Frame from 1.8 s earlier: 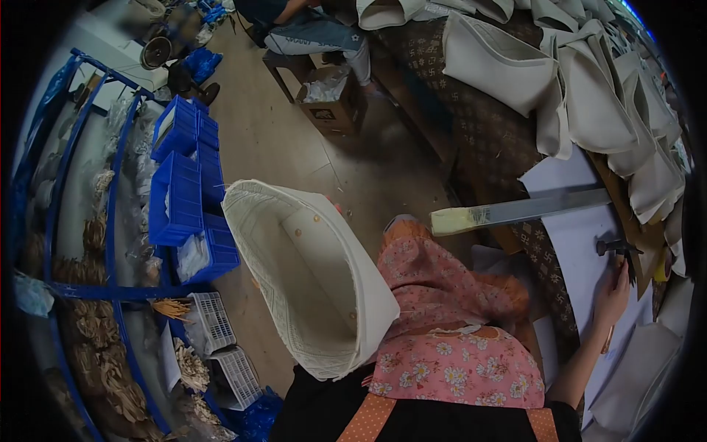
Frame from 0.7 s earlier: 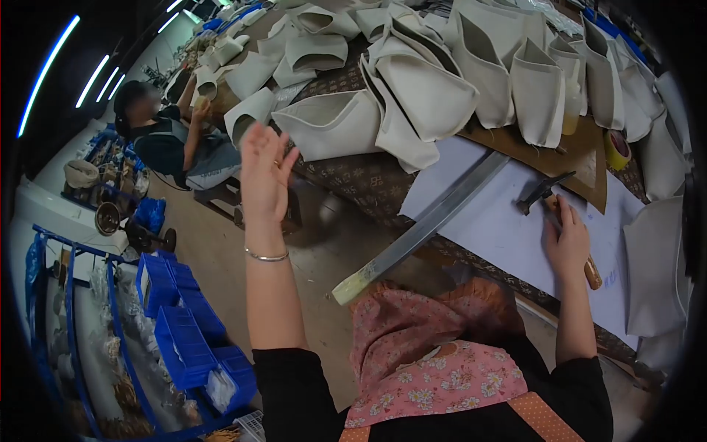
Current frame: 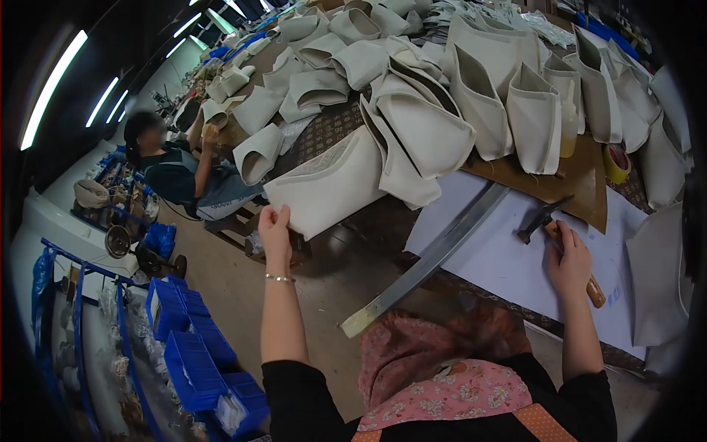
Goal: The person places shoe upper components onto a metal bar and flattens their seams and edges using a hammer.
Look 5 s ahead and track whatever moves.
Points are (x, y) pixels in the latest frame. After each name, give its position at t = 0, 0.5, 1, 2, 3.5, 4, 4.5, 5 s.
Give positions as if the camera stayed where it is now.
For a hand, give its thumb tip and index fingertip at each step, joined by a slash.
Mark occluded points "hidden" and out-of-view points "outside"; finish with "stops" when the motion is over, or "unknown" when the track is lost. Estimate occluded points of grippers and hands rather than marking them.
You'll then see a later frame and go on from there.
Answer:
wooden-handled hammer: (558, 238) (559, 244) (559, 244) (559, 244) (558, 235) (459, 270) (437, 256) (430, 270)
white stitched shoe upper: (328, 186) (282, 357) (330, 366) (383, 313) (396, 312) (398, 304) (394, 301) (389, 303)
left hand: (285, 206)/(282, 207) (254, 372)/(247, 377) (312, 372)/(296, 359) (371, 340)/(360, 316) (403, 280)/(399, 275) (387, 303)/(401, 290) (388, 310)/(393, 297) (373, 321)/(381, 310)
right hand: (555, 249)/(561, 222) (463, 314)/(457, 302) (339, 361)/(326, 340) (412, 296)/(400, 283) (561, 253)/(570, 240) (480, 291)/(464, 261) (461, 276)/(439, 245) (449, 287)/(423, 263)

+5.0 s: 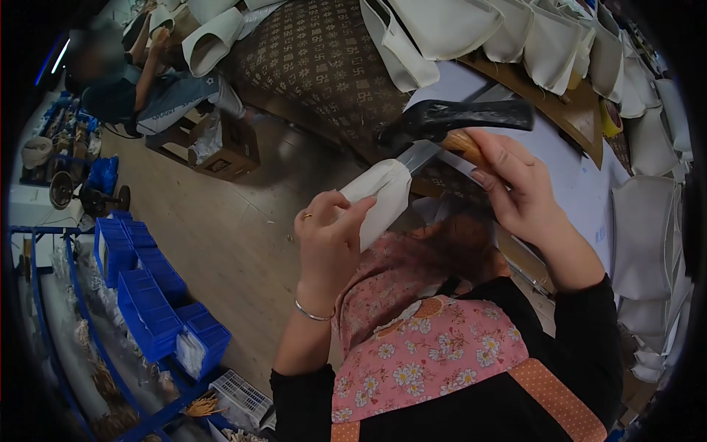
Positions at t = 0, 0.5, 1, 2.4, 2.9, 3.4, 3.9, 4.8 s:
wooden-handled hammer: (462, 141) (434, 162) (439, 158) (390, 189) (354, 212) (503, 146) (539, 154) (537, 158)
white stitched shoe upper: (373, 199) (367, 204) (357, 208) (345, 218) (352, 220) (372, 202) (356, 202) (358, 208)
left hand: (357, 219)/(369, 203) (360, 235)/(358, 212) (346, 263)/(340, 228) (351, 257)/(317, 235) (355, 253)/(303, 237) (374, 243)/(337, 203) (324, 249)/(323, 228) (312, 232)/(318, 218)
right hand: (478, 171)/(464, 125) (472, 183)/(438, 147) (478, 177)/(441, 143) (434, 203)/(377, 176) (401, 225)/(347, 205) (520, 173)/(506, 138) (541, 178)/(539, 156) (540, 179)/(538, 157)

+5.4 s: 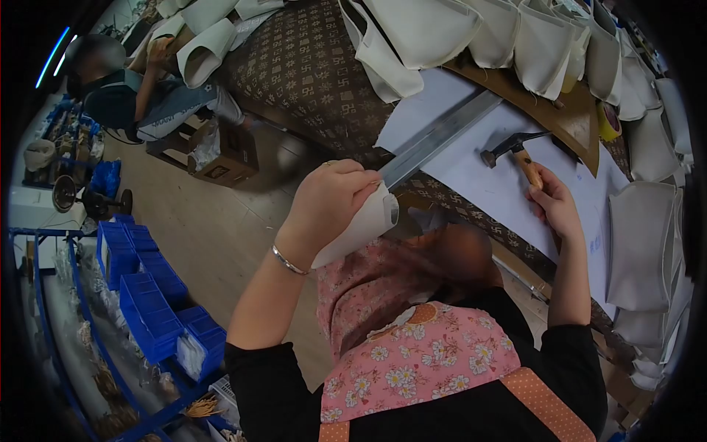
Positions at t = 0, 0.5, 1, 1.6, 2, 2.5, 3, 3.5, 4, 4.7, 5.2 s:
wooden-handled hammer: (528, 168) (512, 175) (421, 166) (416, 155) (377, 193) (367, 187) (367, 193) (359, 201) (334, 217) (324, 226) (408, 183)
white stitched shoe upper: (365, 224) (368, 223) (367, 215) (359, 212) (358, 221) (344, 222) (335, 224) (341, 226) (339, 225) (343, 226) (353, 214)
left hand: (372, 186)/(376, 180) (364, 200)/(381, 186) (356, 216)/(362, 200) (346, 234)/(344, 214) (346, 236)/(340, 217) (328, 253)/(320, 229) (316, 267)/(305, 242) (326, 276)/(309, 241) (324, 267)/(307, 245) (334, 264)/(284, 242) (343, 264)/(299, 225)
right hand: (530, 189)/(528, 166) (513, 197)/(518, 165) (451, 181)/(434, 144) (441, 178)/(418, 143) (419, 195)/(392, 163) (419, 201)/(386, 173) (426, 199)/(389, 171) (418, 201)/(369, 177) (394, 220)/(351, 199) (375, 218)/(336, 206) (451, 195)/(424, 161)

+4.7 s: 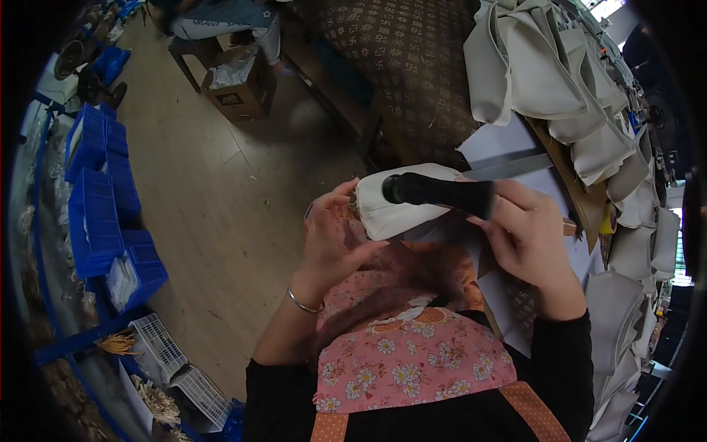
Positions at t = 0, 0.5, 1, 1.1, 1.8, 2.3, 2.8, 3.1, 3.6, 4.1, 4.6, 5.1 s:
wooden-handled hammer: (470, 201) (507, 197) (557, 232) (557, 229) (559, 228) (559, 242) stops
white stitched shoe upper: (403, 207) (406, 199) (249, 204) (220, 131) outside stops
white stitched shoe upper: (488, 75) (488, 75) (488, 75) (488, 75) (474, 67) (436, 81) (376, 94) (245, 229) (322, 296) (313, 251) (413, 200) (407, 201)
stack of white shoe uppers: (541, 66) (541, 66) (541, 66) (541, 66) (541, 66) (541, 66) (504, 66) (511, 62) (494, 65) stops
left hand: (384, 241)/(348, 198) (385, 244)/(356, 186) (243, 248)/(194, 190) (226, 186)/(153, 133) (480, 70)/(466, 63) (428, 85)/(421, 84) (315, 113)/(314, 93) (196, 264)/(192, 243) (311, 276)/(307, 273) (288, 284)/(273, 228) (395, 221)/(393, 179) (360, 205)/(379, 195)
right hand: (481, 214)/(463, 188) (518, 221)/(515, 186) (559, 244)/(566, 231) (560, 242)/(565, 230) (560, 240)/(566, 231) (556, 225)/(576, 205) (501, 66)/(496, 59) (479, 58)/(480, 38) (336, 273)/(333, 234) (338, 265)/(329, 198) (461, 216)/(480, 173) (467, 180)/(465, 175)

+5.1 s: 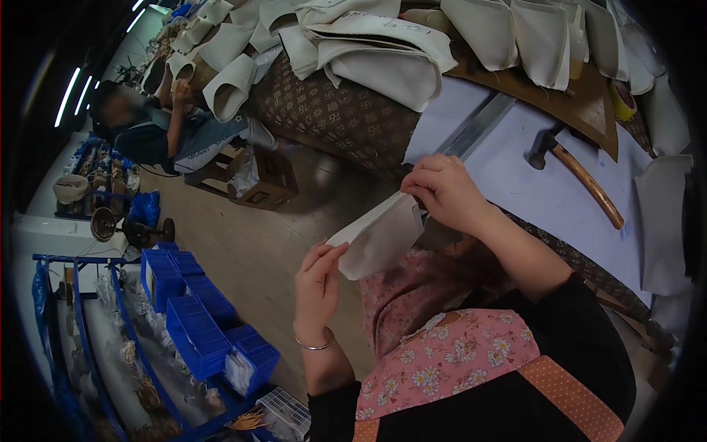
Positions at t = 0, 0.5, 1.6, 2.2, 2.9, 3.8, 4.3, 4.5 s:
wooden-handled hammer: (570, 166) (570, 166) (566, 165) (483, 168) (465, 158) (442, 178) (445, 181) (456, 164)
white stitched shoe upper: (378, 235) (385, 235) (402, 234) (402, 229) (396, 226) (377, 233) stops
left hand: (334, 263)/(344, 248) (339, 259)/(349, 244) (409, 191)/(405, 189) (399, 216)/(411, 202) (392, 218)/(398, 206) (361, 258)/(349, 249) (367, 261)/(369, 230) (368, 264)/(371, 232)
right hand: (413, 190)/(408, 188) (411, 190)/(410, 190) (574, 177)/(577, 160) (497, 192)/(494, 166) (479, 177)/(453, 149) (474, 190)/(444, 167) (470, 197)/(444, 168) (477, 178)/(454, 150)

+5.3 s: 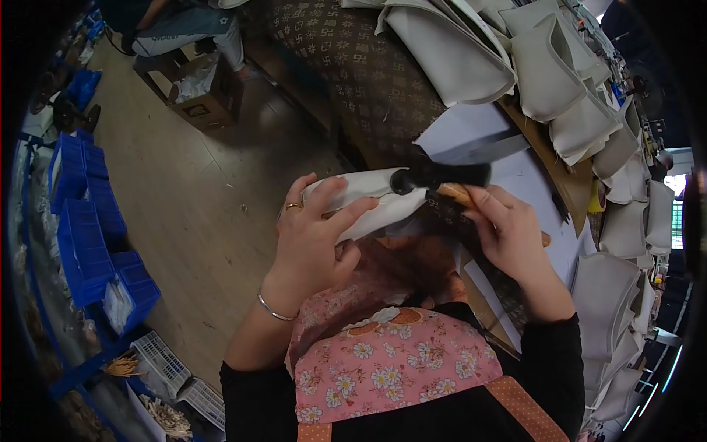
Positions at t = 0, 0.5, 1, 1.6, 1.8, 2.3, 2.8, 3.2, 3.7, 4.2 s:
wooden-handled hammer: (455, 192) (499, 183) (501, 182) (447, 194) (452, 190) (425, 198) (444, 197) (435, 208) (447, 197) (444, 202)
white stitched shoe upper: (373, 202) (372, 200) (372, 200) (360, 204) (362, 205) (352, 208) (363, 202) (341, 213) (361, 206) (356, 208)
left hand: (346, 240)/(372, 205) (346, 238)/(372, 205) (345, 236)/(362, 208) (336, 244)/(339, 211) (342, 245)/(342, 212) (338, 246)/(341, 212) (345, 240)/(362, 208) (329, 249)/(329, 222) (325, 248)/(342, 221) (320, 249)/(339, 224)
right hand: (485, 208)/(486, 178) (489, 205)/(492, 174) (490, 205)/(495, 168) (467, 218)/(457, 184) (462, 215)/(452, 175) (444, 221)/(433, 187) (459, 218)/(453, 192) (453, 226)/(442, 201) (459, 226)/(447, 197) (438, 218)/(417, 194)

